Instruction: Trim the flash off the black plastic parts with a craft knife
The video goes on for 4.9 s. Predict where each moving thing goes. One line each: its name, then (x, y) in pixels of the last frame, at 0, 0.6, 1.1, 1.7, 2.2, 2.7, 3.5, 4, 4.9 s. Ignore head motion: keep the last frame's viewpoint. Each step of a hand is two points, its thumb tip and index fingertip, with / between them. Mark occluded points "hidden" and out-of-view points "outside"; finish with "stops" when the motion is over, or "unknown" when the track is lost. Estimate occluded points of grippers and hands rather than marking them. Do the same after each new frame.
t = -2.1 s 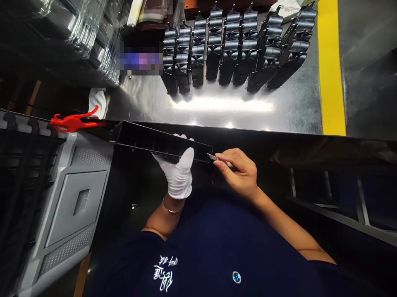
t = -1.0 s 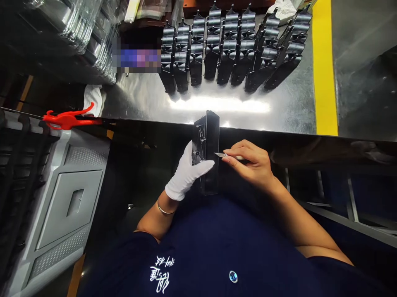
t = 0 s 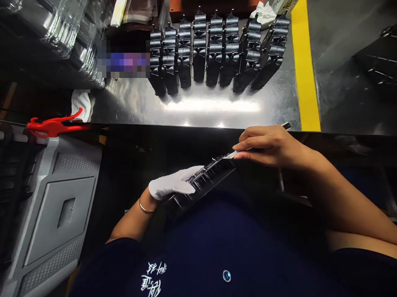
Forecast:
black plastic part: (202, 185) (205, 172) (209, 171) (211, 157) (211, 161) (206, 161) (211, 176) (208, 166) (210, 165)
craft knife: (251, 146) (244, 146) (243, 150) (254, 148) (255, 155) (248, 153) (250, 152) (253, 162) (242, 159)
left hand: (199, 187)/(213, 170) (203, 179)/(213, 156) (210, 181)/(215, 155) (209, 173)/(198, 149) (209, 176)/(199, 151) (203, 167)/(193, 152) (201, 176)/(201, 160) (202, 174)/(199, 150) (208, 183)/(210, 162)
right hand: (237, 158)/(233, 155) (232, 139)/(227, 145) (228, 149)/(223, 148) (227, 161)/(236, 153) (229, 168)/(249, 168) (245, 152)/(243, 161) (231, 153)/(243, 163) (243, 169)/(251, 175) (227, 173)/(243, 169)

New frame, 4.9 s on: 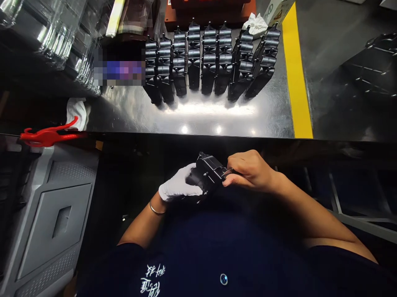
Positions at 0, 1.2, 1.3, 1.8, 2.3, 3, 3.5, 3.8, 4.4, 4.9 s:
black plastic part: (206, 173) (194, 167) (194, 167) (195, 167) (194, 169) (195, 171) (198, 171) (198, 171) (200, 180) (205, 156)
craft knife: (236, 170) (221, 159) (223, 159) (222, 161) (225, 167) (230, 195) (232, 176) (233, 173) (248, 162) (251, 158)
left hand: (204, 192)/(206, 170) (189, 164)/(192, 157) (190, 164)/(193, 157) (190, 164)/(195, 157) (190, 167)/(194, 159) (196, 183)/(197, 161) (198, 173)/(202, 166) (199, 171)/(205, 164) (194, 172)/(207, 174) (195, 173)/(196, 174)
right hand: (222, 184)/(237, 179) (220, 159)/(213, 153) (219, 159)/(212, 155) (216, 160)/(219, 163) (220, 169)/(221, 172) (225, 208)/(237, 200) (221, 192)/(231, 183) (222, 186)/(232, 180) (240, 172)/(234, 163) (227, 163)/(231, 148)

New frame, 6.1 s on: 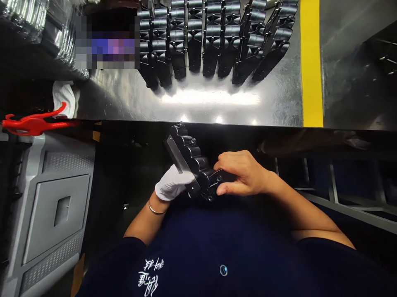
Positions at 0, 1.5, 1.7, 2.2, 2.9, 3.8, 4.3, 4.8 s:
black plastic part: (192, 162) (201, 163) (200, 159) (191, 154) (197, 156) stops
craft knife: (225, 171) (242, 156) (244, 179) (223, 155) (224, 156) (227, 159) stops
left hand: (195, 177)/(199, 161) (195, 162)/(206, 152) (189, 157)/(198, 149) (191, 158)/(194, 161) (189, 159)/(193, 148) (198, 159)/(194, 161) (201, 164)/(199, 171) (201, 158)/(198, 165)
right hand: (218, 193)/(219, 178) (226, 165)/(245, 167) (240, 174)/(254, 188) (220, 154)/(216, 163) (223, 157)/(217, 163) (224, 159)/(221, 164) (228, 149)/(224, 155) (223, 159)/(221, 164)

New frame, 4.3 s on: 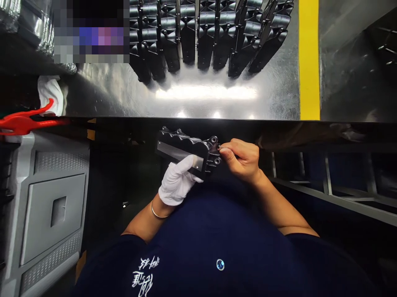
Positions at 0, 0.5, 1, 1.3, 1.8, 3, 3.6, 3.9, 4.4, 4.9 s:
black plastic part: (189, 152) (190, 152) (192, 154) (193, 153) (192, 154) (175, 148) stops
craft knife: (223, 150) (224, 152) (246, 145) (228, 154) (219, 156) (220, 156) (217, 159) (216, 152) (217, 152) (227, 162)
left hand: (196, 161)/(194, 168) (197, 154)/(194, 161) (199, 165)/(199, 172) (196, 158)/(202, 149) (187, 147)/(191, 143) (184, 149)/(179, 134) unknown
right hand: (223, 144)/(220, 150) (219, 154)/(217, 159) (243, 140)/(228, 143) (213, 158)/(203, 153) (215, 157)/(212, 158) (219, 156)/(215, 164) (213, 158)/(217, 174) (216, 151)/(211, 151) (215, 154)/(212, 159) (211, 161)/(216, 170)

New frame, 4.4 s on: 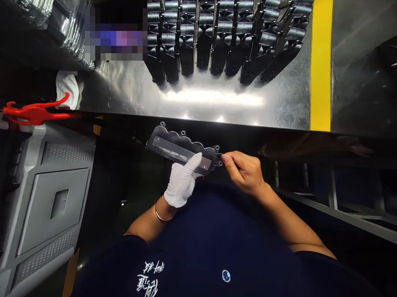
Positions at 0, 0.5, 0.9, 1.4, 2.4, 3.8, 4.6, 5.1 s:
black plastic part: (184, 151) (182, 149) (194, 156) (200, 164) (218, 160) (211, 180) stops
craft knife: (226, 156) (235, 167) (257, 160) (253, 158) (242, 169) (222, 163) (224, 167) (222, 170)
left hand: (201, 153)/(202, 150) (202, 154)/(201, 153) (204, 160)/(207, 155) (204, 165)/(211, 163) (204, 165)/(205, 162) (210, 162)/(204, 172) stops
right hand: (224, 157)/(219, 162) (219, 164)/(222, 174) (226, 180)/(235, 170) (222, 188)/(239, 176) (218, 172)/(218, 149) (222, 161)/(225, 173) (226, 166)/(229, 178) (223, 168)/(233, 182)

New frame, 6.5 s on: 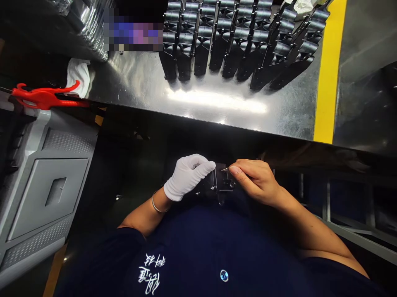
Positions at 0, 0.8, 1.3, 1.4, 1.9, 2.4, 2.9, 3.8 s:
black plastic part: (216, 181) (217, 184) (216, 177) (215, 177) (217, 179) (215, 179) (215, 172) (209, 168)
craft knife: (228, 169) (230, 179) (231, 171) (230, 171) (242, 181) (234, 179) (234, 171) (250, 163)
left hand: (216, 162)/(208, 171) (218, 163)/(207, 171) (215, 158)/(206, 169) (215, 158)/(206, 169) (216, 163)/(207, 171) (216, 161)/(207, 170) (213, 151)/(206, 164) (208, 146)/(206, 162)
right hand: (232, 168)/(238, 181) (234, 177)/(243, 192) (234, 171)/(233, 182) (234, 171)/(234, 182) (243, 184)/(244, 200) (223, 191)/(245, 189) (226, 178)/(238, 178) (234, 158)/(233, 163)

